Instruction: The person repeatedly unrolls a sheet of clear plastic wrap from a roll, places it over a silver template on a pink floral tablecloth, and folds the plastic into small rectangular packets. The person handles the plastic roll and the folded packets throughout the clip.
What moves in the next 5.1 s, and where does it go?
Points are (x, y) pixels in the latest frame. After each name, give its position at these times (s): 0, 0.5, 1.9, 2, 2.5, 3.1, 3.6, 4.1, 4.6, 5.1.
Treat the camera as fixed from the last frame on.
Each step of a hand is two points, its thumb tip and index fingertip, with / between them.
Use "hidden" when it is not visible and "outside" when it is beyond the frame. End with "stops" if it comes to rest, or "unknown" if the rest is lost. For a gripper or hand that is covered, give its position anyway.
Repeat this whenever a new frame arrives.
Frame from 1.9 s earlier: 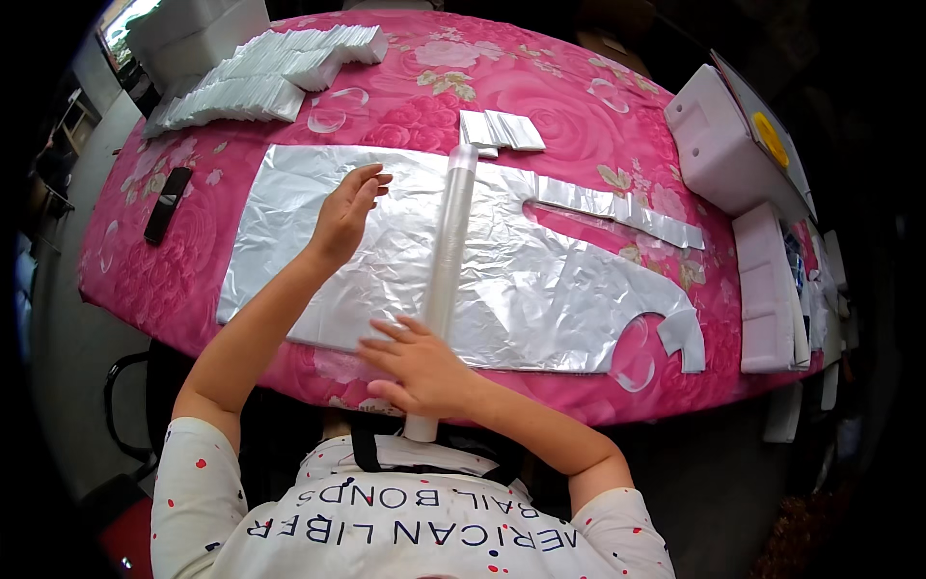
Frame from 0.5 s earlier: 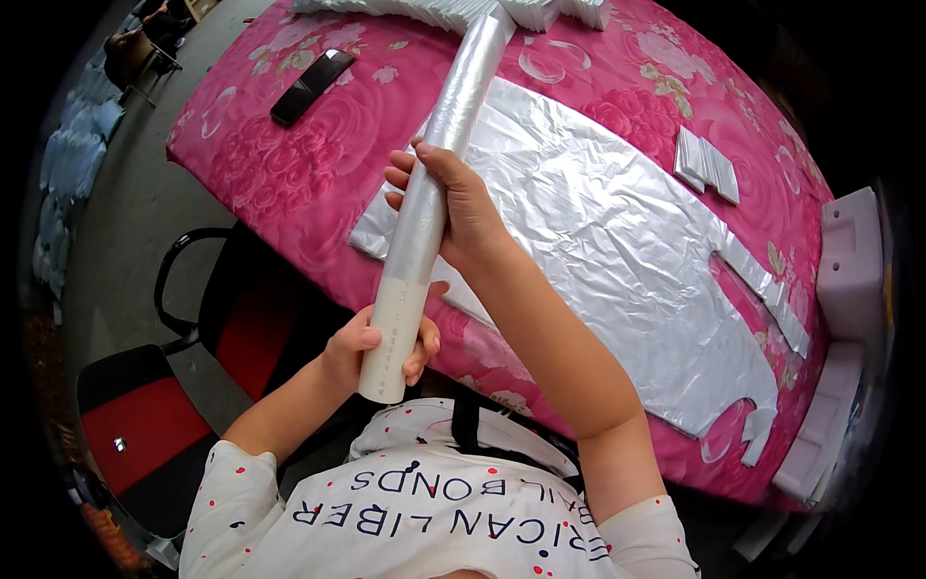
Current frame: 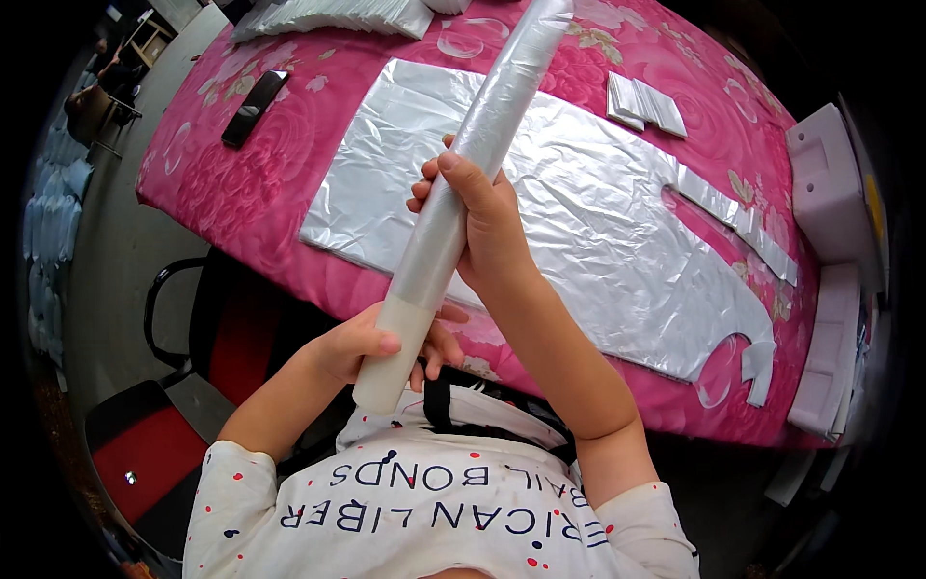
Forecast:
white plastic pipe: (456, 195) (482, 285) (486, 342) (493, 316) (528, 253) (551, 254) (588, 235) (571, 150) stops
clear plastic apron sheet: (476, 152) (503, 267) (590, 238) (571, 238) (547, 228) (542, 232) (540, 245) (540, 242) (538, 257) (538, 262)
left hand: (400, 342)/(457, 322) (429, 330)/(437, 355) (407, 364)/(413, 328) (431, 339)/(436, 294) (497, 373)/(520, 298) (501, 391)/(519, 312) (500, 372)/(530, 308) (507, 386)/(537, 334) (481, 368)/(493, 357) (479, 342)/(524, 295)
right hand: (441, 155)/(446, 145) (560, 176)/(552, 182) (685, 182)/(682, 185) (659, 174)/(656, 178) (598, 150)/(598, 155) (564, 283)/(562, 237) (605, 276)/(614, 226) (580, 174)/(578, 135) (547, 313)/(521, 278) (545, 302)/(533, 278)

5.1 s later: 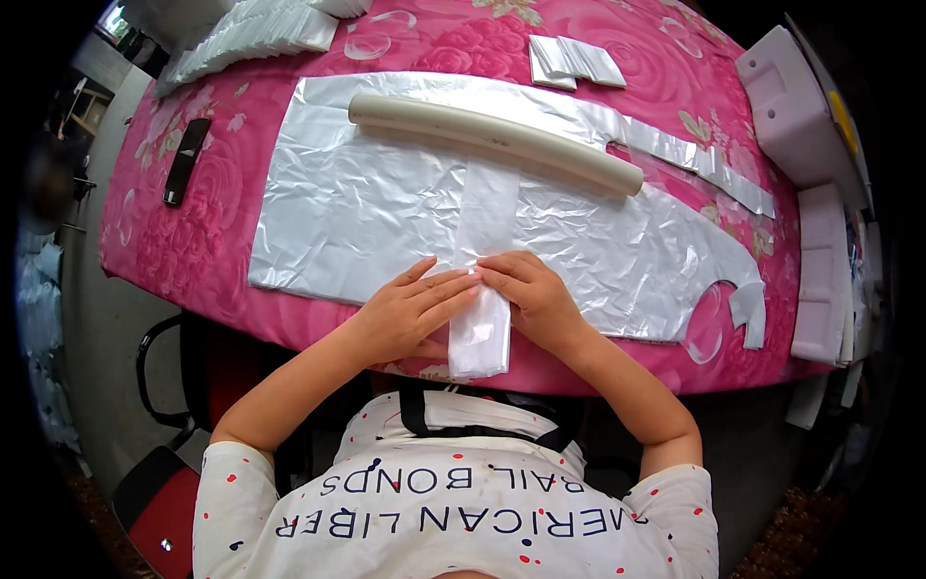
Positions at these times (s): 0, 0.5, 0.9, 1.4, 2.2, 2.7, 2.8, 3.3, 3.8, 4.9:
clear plastic apron sheet: (485, 253) (486, 223) (492, 203) (491, 199) (479, 258) (475, 229) (474, 223) (483, 223) (484, 221) (459, 178)
left hand: (443, 346)/(475, 292) (458, 259)/(459, 235) (497, 294)/(488, 225) (496, 283)/(485, 219) (451, 309)/(473, 280) (455, 254)/(440, 204) (454, 235)/(427, 186) (502, 261)/(488, 190) (513, 274)/(471, 185) (380, 350)/(371, 317)
right hand: (502, 292)/(481, 271) (503, 260)/(501, 258) (501, 229)/(507, 253) (502, 252)/(505, 211) (503, 295)/(488, 279) (497, 236)/(502, 245) (495, 227)/(505, 246) (496, 222)/(509, 248) (523, 250)/(537, 238) (485, 178)/(491, 169)

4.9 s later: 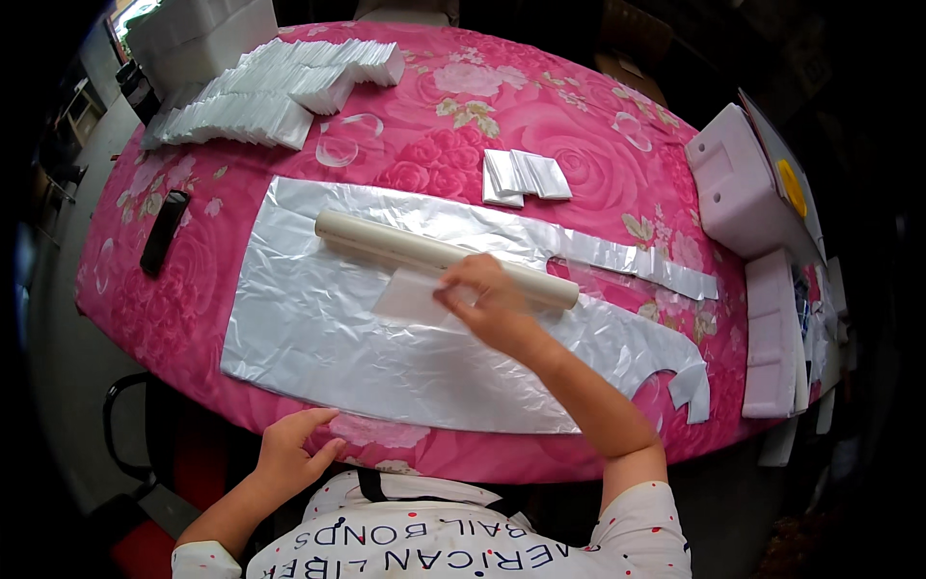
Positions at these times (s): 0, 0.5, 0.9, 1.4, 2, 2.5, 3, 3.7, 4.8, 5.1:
white plastic pipe: (446, 259) (446, 259) (439, 335) (446, 354) (492, 365) (523, 363) (527, 364) (523, 364) hidden hidden
clear plastic apron sheet: (415, 297) (576, 175) stops
clear plastic apron sheet: (460, 333) (460, 333) (460, 333) (497, 322) (501, 313) (543, 341) stops
left hand: (342, 443)/(333, 414) (346, 448)/(344, 420) (422, 401)/(415, 343) (460, 385)/(456, 321) (497, 392)/(488, 317) (531, 384)/(533, 320) (534, 382)/(537, 321) (526, 380)/(532, 319) unknown
right hand: (439, 297)/(444, 288) (509, 224)/(523, 196) (480, 396)/(489, 350) (618, 351)/(625, 341) (692, 291)/(689, 290) (544, 390)/(558, 353) (688, 373)/(698, 359) (669, 364)/(681, 347) (674, 344)/(681, 332) (678, 351)/(682, 353)

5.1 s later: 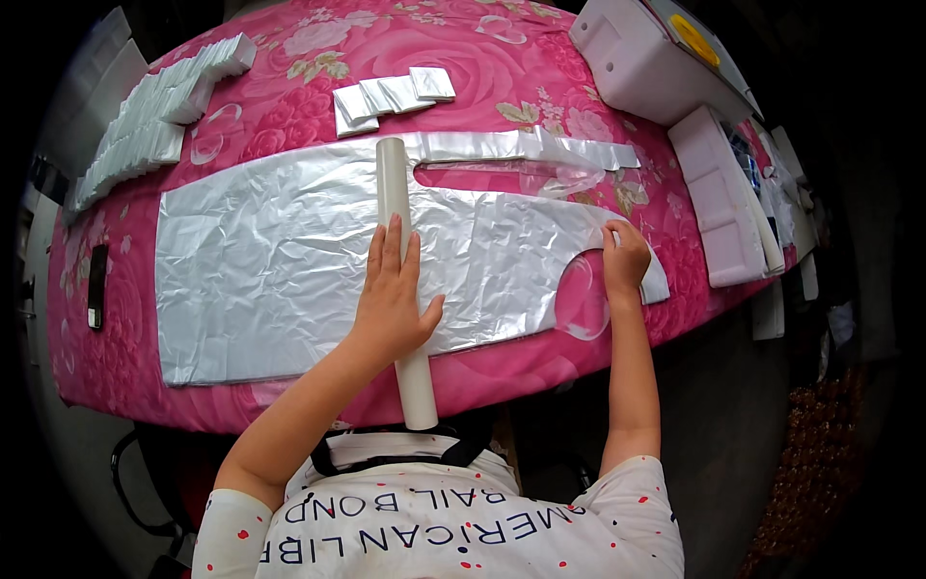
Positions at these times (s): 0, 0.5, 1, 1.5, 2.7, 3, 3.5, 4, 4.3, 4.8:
clear plastic apron sheet: (430, 253) (432, 254) (430, 257) (433, 255) (308, 274) (309, 256) (315, 268) (312, 260) (304, 259) (317, 256)
right hand: (606, 227)/(611, 229) (636, 253)/(641, 250) (642, 241)/(649, 234) (641, 251)/(645, 251) (405, 407)/(444, 393) (418, 405)/(450, 401) (412, 309)/(434, 315) (520, 112)/(503, 105) (369, 54)/(349, 48) (208, 320)/(209, 281)

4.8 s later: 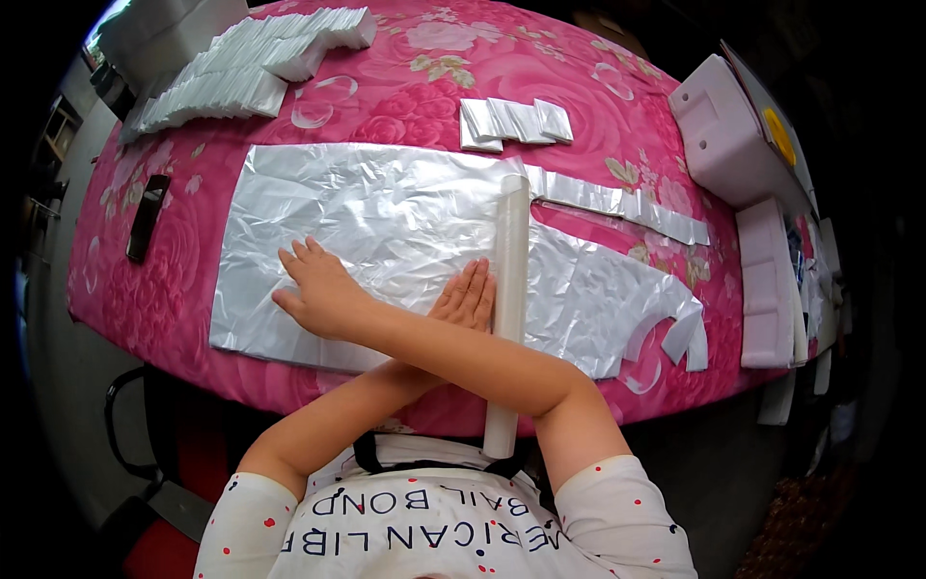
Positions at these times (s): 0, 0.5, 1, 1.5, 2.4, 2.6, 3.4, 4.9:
white plastic pipe: (509, 311) (505, 317) (396, 294) (277, 288) (305, 278) (325, 289) (379, 364) (410, 347)
clear plastic apron sheet: (391, 253) (426, 273) (385, 266) (275, 255) (313, 226) (334, 236) (393, 340) (450, 286)
left hand: (483, 322)/(490, 273) (467, 161)/(488, 182) (278, 176)/(311, 182) (210, 367)/(218, 348) (329, 415)/(334, 373) (330, 431)/(362, 396) (338, 421)/(366, 442) (368, 371)/(380, 323)
right hand: (278, 295)/(284, 253) (524, 333)/(526, 293) (316, 387)/(292, 319) (279, 320)/(261, 282) (275, 239)/(298, 206) (309, 259)/(310, 225) (504, 211)/(505, 204) (520, 191)/(518, 198)

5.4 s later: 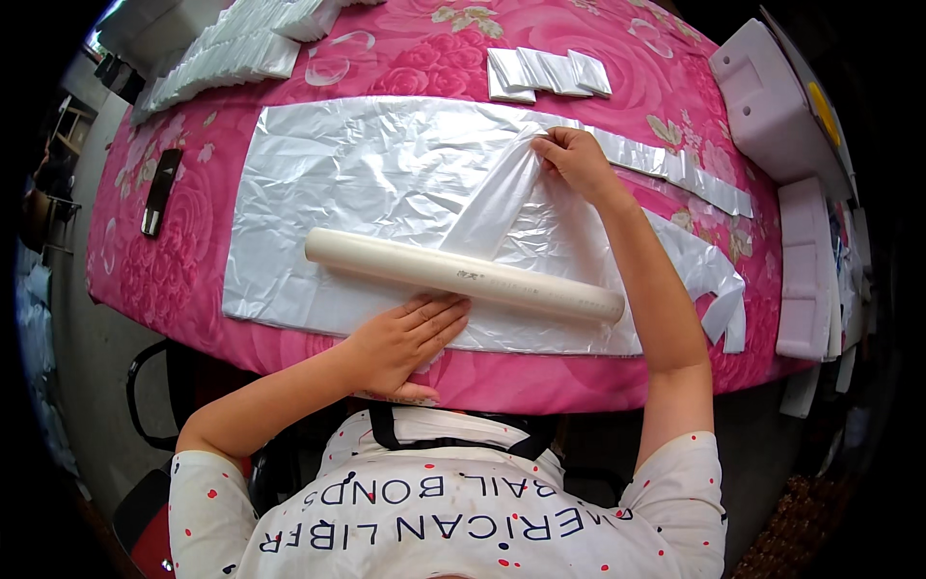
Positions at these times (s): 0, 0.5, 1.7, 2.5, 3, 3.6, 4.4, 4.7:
white plastic pipe: (464, 275) (480, 272) (478, 161) (477, 169) stops
clear plastic apron sheet: (480, 236) (476, 238) (475, 261) (473, 267) (483, 248) (479, 228) stops
left hand: (443, 398)/(460, 317) (480, 407)/(479, 331) (463, 407)/(495, 361) (442, 351)/(466, 316) (457, 287)/(447, 239) (489, 327)/(477, 254) (471, 300)/(474, 239) (455, 275)/(474, 246)
right hand: (533, 142)/(532, 148) (506, 297)/(504, 253) (502, 177)/(491, 141) (494, 318)/(472, 295) (493, 279)/(494, 279) (491, 257)/(500, 276) (502, 272)/(484, 236) (510, 263)/(489, 240)

